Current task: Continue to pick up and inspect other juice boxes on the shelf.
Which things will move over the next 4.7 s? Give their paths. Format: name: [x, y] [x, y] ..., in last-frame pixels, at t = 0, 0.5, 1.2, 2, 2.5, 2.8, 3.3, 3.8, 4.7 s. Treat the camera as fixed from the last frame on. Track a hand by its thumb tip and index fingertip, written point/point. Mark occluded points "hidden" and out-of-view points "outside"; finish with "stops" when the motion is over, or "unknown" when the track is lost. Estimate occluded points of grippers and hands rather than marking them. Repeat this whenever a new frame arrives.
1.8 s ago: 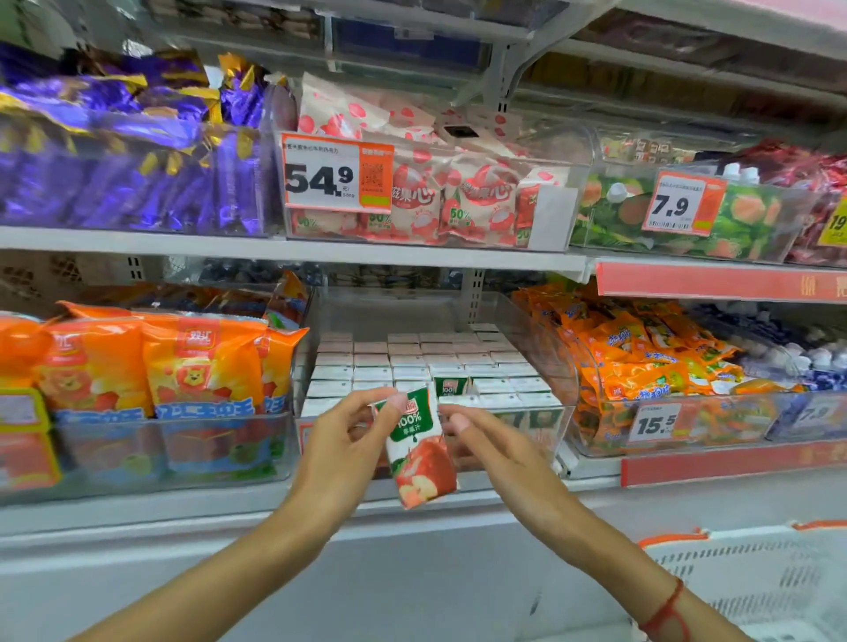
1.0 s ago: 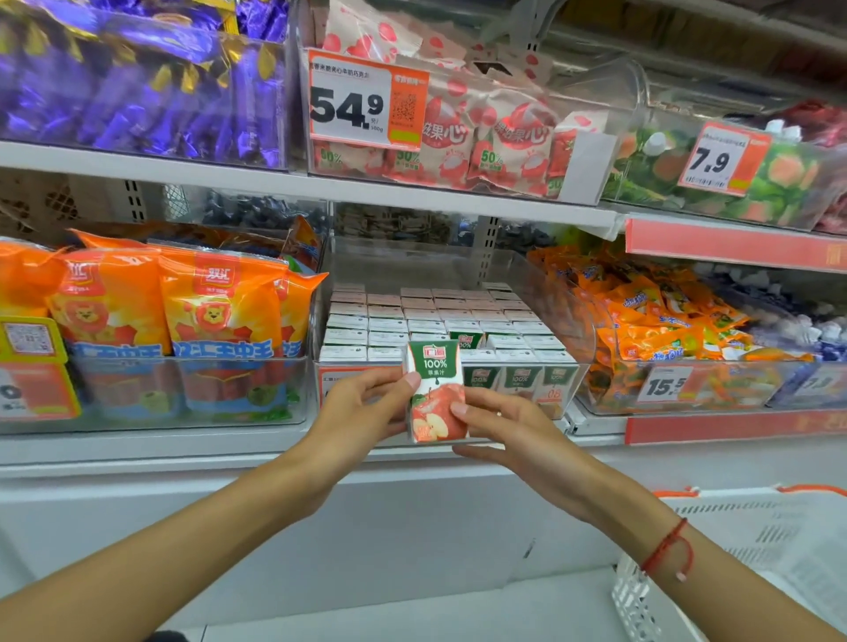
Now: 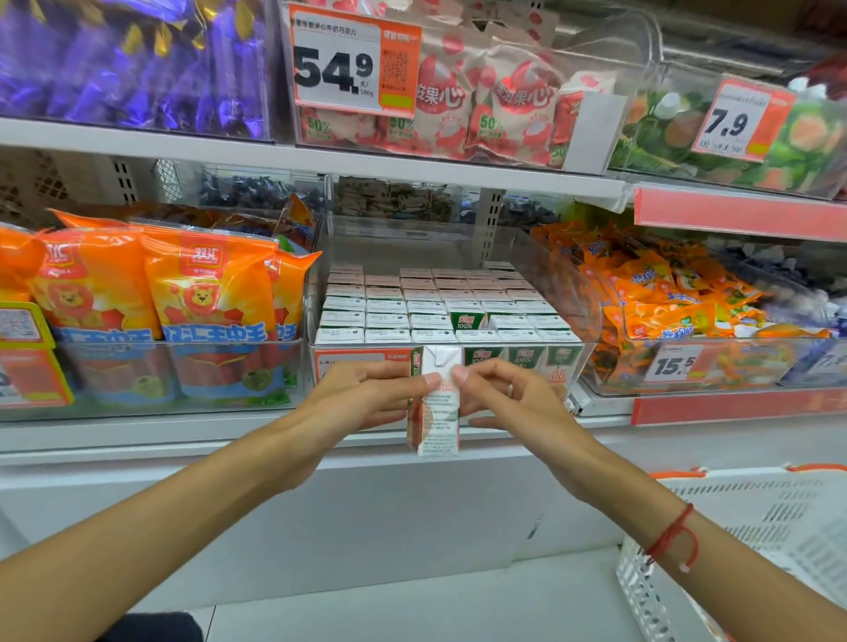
small apple juice carton: [435, 400] [434, 373] [422, 368] [447, 368] [429, 355] [430, 371] [450, 372] [456, 357] [457, 282]
left hand: [439, 375]/[441, 367] [430, 348]/[443, 353] [415, 350]/[419, 348] [445, 399]/[443, 324] [424, 341]/[405, 295] [418, 331]/[418, 351] [429, 341]/[422, 355] [451, 362]/[431, 311] [461, 288]/[444, 257]
right hand: [453, 371]/[442, 380] [446, 396]/[441, 377] [440, 384]/[424, 373] [468, 367]/[458, 358] [447, 392]/[442, 328] [451, 364]/[437, 346] [483, 335]/[445, 349] [438, 395]/[462, 338] [501, 343]/[499, 315]

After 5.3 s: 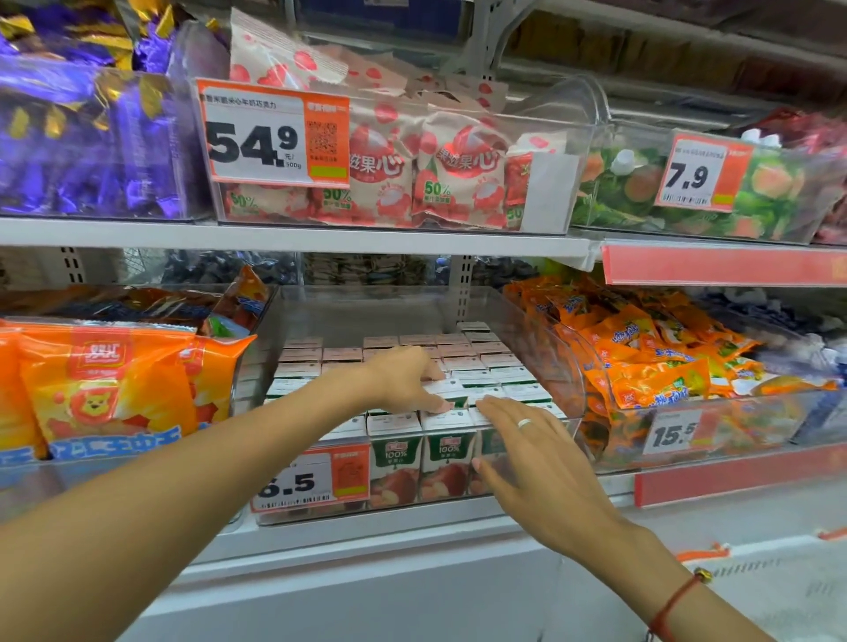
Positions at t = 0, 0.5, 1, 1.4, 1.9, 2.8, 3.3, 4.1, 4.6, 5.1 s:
small apple juice carton: [433, 391] [433, 391] [433, 391] [433, 380] [417, 328] [341, 503] [347, 478] [351, 475] [355, 480] [356, 469]
left hand: [449, 403]/[436, 385] [424, 391]/[444, 387] [441, 385]/[430, 371] [430, 386]/[416, 378] [400, 302]/[395, 293] [322, 425]/[334, 423] [349, 451]/[352, 443] [341, 437]/[364, 433] [362, 463]/[346, 445] [342, 462]/[361, 438]
right hand: [470, 457]/[472, 396] [474, 456]/[463, 397] [472, 458]/[455, 399] [474, 460]/[457, 399] [473, 446]/[456, 399] [368, 453]/[349, 481] [367, 491]/[368, 451] [373, 493]/[374, 463] [342, 536]/[392, 469] [355, 491]/[390, 463]

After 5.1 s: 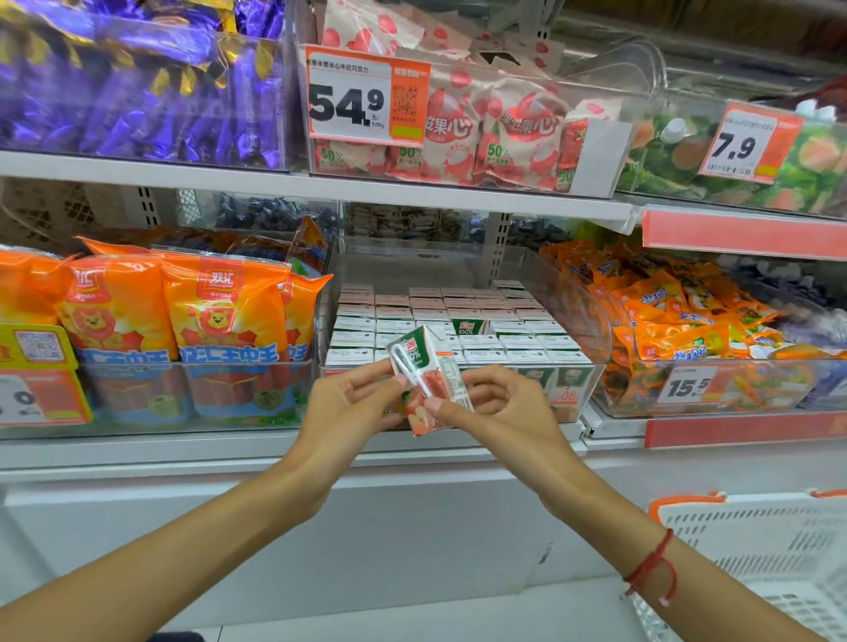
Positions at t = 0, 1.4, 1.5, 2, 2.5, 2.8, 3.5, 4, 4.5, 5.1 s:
small apple juice carton: [429, 379] [401, 358] [403, 363] [428, 391] [429, 351] [454, 385] [453, 288] [477, 302] [476, 331] [473, 328]
left hand: [408, 379]/[425, 361] [402, 339]/[390, 319] [400, 335]/[396, 342] [409, 346]/[418, 377] [425, 358]/[420, 345] [446, 399]/[442, 345] [458, 298]/[444, 258] [486, 309]/[490, 270] [467, 329]/[475, 319] [463, 325]/[476, 321]
right hand: [423, 399]/[449, 381] [414, 408]/[410, 354] [419, 394]/[410, 362] [442, 372]/[425, 394] [424, 404]/[451, 330] [443, 397]/[448, 326] [505, 368]/[508, 338] [506, 371]/[503, 347] stops

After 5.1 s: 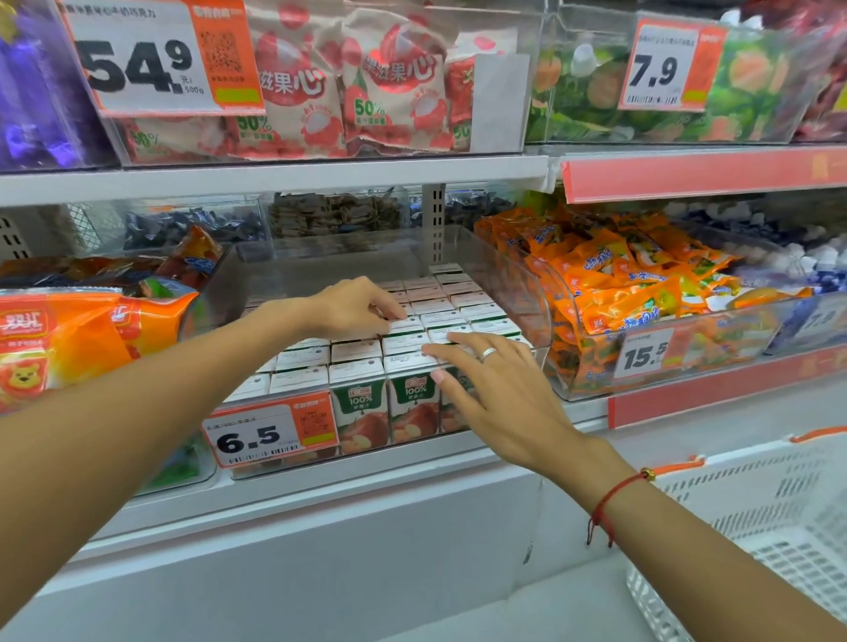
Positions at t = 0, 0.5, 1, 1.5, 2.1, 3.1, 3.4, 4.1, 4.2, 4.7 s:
small apple juice carton: [395, 318] [395, 318] [395, 311] [390, 273] [337, 441] [314, 408] [339, 438] [330, 406] [335, 405] [328, 396]
left hand: [389, 324]/[406, 316] [396, 311]/[394, 304] [393, 315]/[388, 300] [376, 249]/[370, 229] [320, 357]/[322, 347] [324, 386]/[316, 380] [339, 411]/[355, 383] [319, 382]/[344, 368] [322, 383]/[348, 370] [316, 378]/[320, 365]
right hand: [436, 369]/[423, 342] [440, 353]/[422, 341] [439, 355]/[421, 341] [440, 356]/[422, 339] [353, 379]/[327, 403] [314, 451]/[344, 407] [363, 379]/[368, 415] [347, 424]/[342, 405] [348, 423]/[346, 399] [354, 396]/[355, 374]

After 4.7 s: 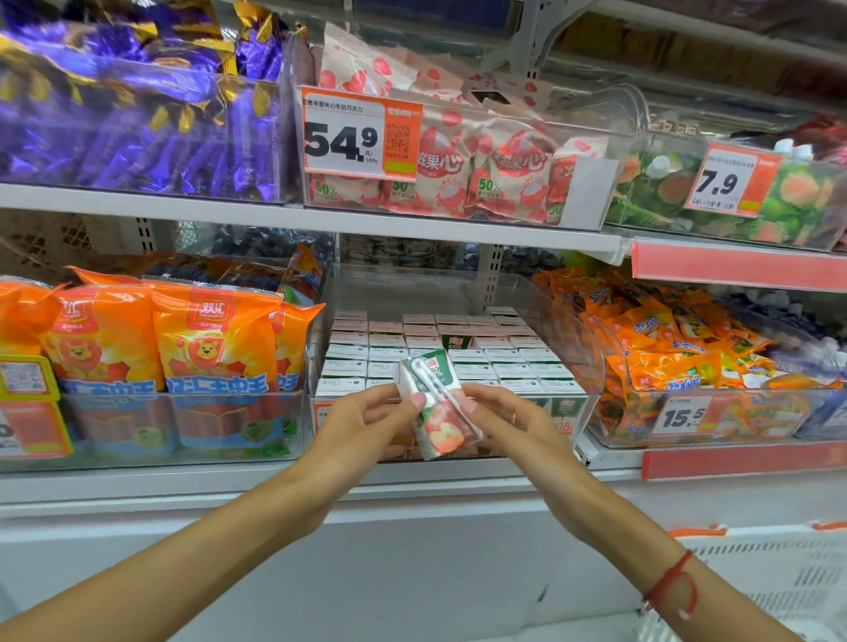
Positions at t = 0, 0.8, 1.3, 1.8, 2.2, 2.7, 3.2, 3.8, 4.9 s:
small apple juice carton: [438, 404] [415, 399] [437, 406] [414, 411] [426, 396] [426, 383] [453, 410] [446, 438] [464, 344]
left hand: [424, 388]/[427, 378] [437, 411]/[414, 360] [461, 446]/[445, 377] [411, 365]/[420, 393] [425, 372]/[419, 374] [427, 381]/[423, 365] [435, 423]/[444, 373] [445, 423]/[451, 417] [457, 341]/[465, 336]
right hand: [455, 407]/[448, 390] [438, 421]/[427, 382] [468, 385]/[442, 394] [438, 402]/[421, 386] [466, 384]/[428, 378] [422, 437]/[448, 366] [449, 429]/[455, 369] [455, 406]/[445, 396] [492, 414]/[492, 378]

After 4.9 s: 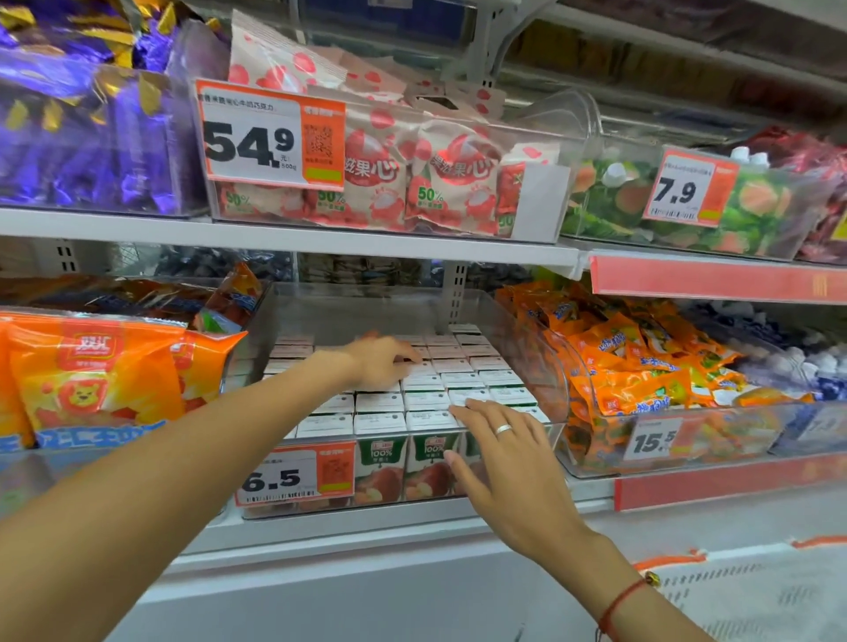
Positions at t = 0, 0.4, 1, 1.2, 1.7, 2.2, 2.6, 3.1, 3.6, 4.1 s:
small apple juice carton: [410, 359] [410, 359] [412, 351] [411, 330] [368, 497] [360, 502] [339, 481] [340, 514] [341, 471] [339, 474]
left hand: [412, 364]/[423, 357] [409, 353]/[406, 347] [409, 348]/[400, 339] [412, 312]/[399, 305] [347, 419]/[364, 425] [355, 470]/[367, 461] [336, 455]/[341, 449] [349, 473]/[368, 464] [340, 444]/[356, 438] [340, 446]/[348, 429]
right hand: [444, 450]/[446, 406] [479, 418]/[471, 403] [481, 417]/[472, 405] [480, 415]/[473, 404] [400, 427]/[367, 448] [387, 446]/[365, 471] [341, 509]/[367, 459] [365, 463]/[373, 501] [339, 515]/[351, 480] [364, 470]/[359, 458]

